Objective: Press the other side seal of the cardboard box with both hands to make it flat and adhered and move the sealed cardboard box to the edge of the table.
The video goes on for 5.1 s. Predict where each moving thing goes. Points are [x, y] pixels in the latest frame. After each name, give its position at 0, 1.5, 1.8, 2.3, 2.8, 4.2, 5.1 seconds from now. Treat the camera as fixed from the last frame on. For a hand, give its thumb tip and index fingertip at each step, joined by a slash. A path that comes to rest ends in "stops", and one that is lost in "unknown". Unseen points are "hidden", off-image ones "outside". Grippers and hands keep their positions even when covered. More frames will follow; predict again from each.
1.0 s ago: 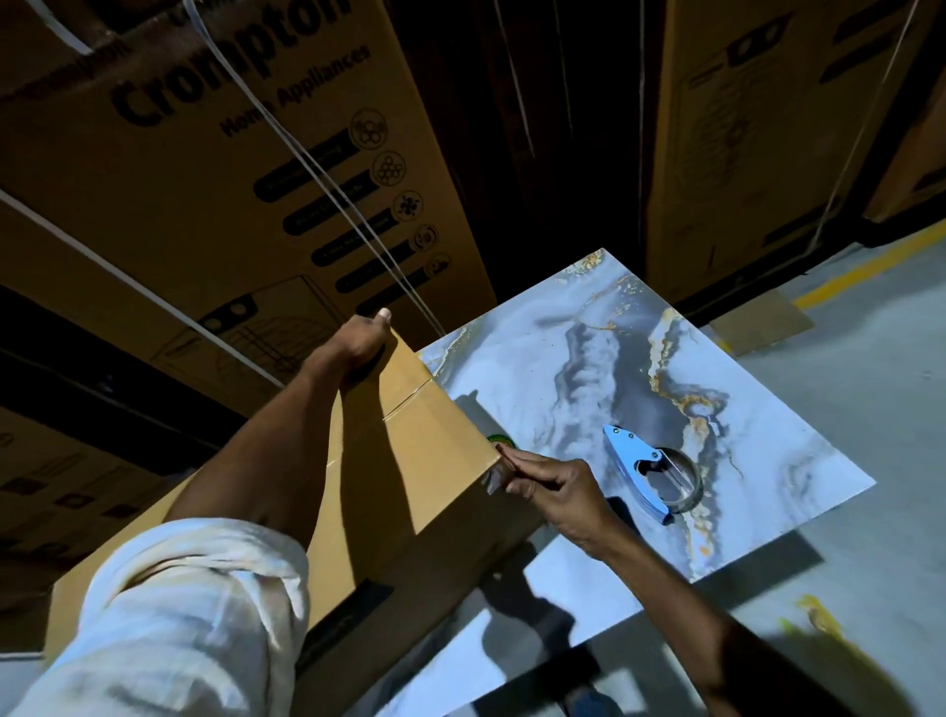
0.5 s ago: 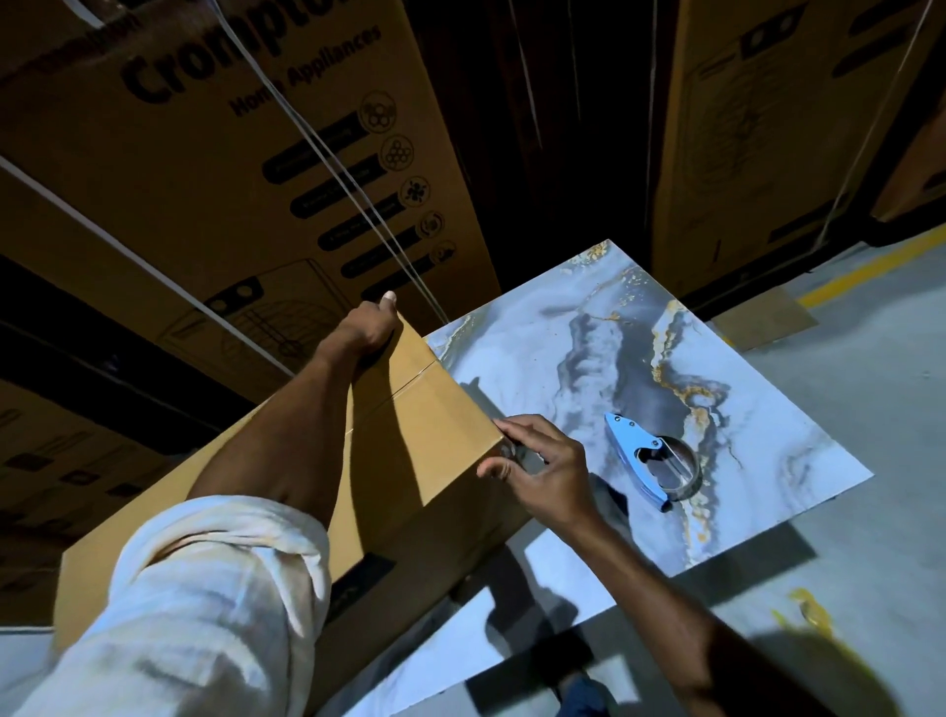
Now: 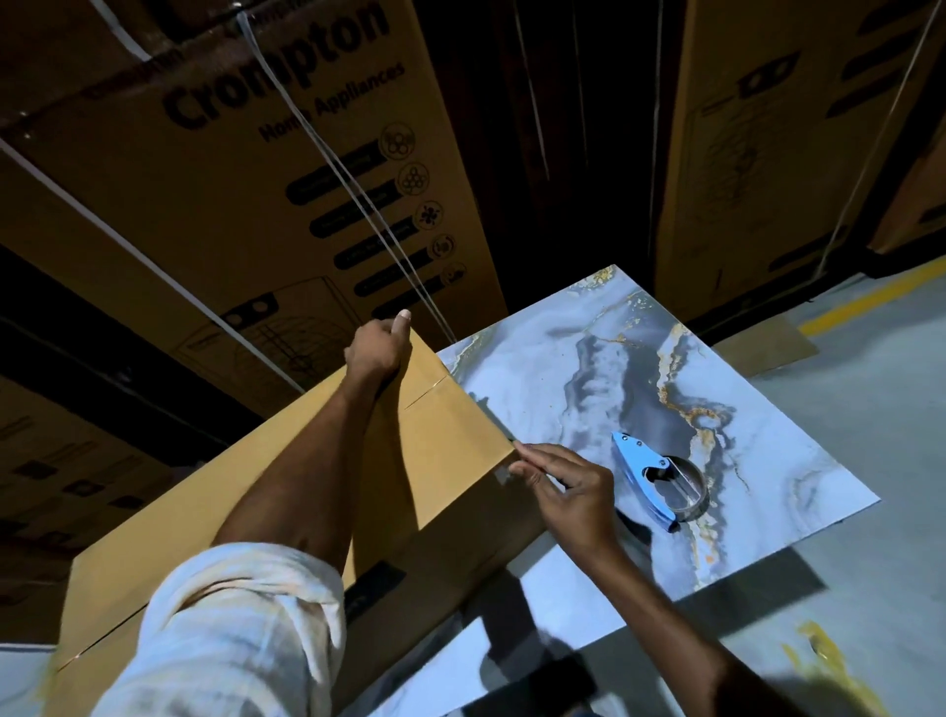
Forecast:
small brown Crompton cardboard box: [328, 532] [328, 532] [328, 532] [328, 532] [314, 550] [357, 412] [372, 416]
left hand: [403, 309]/[405, 343] [406, 314]/[413, 333] [406, 314]/[399, 329] [397, 325]/[386, 319] [296, 555]/[273, 545] [249, 494]/[149, 488] [646, 517]/[660, 544]
right hand: [527, 470]/[525, 439] [520, 458]/[519, 447] [501, 486]/[515, 450] [510, 502]/[525, 435] [502, 484]/[487, 443] [521, 376]/[520, 310] [646, 511]/[673, 460]

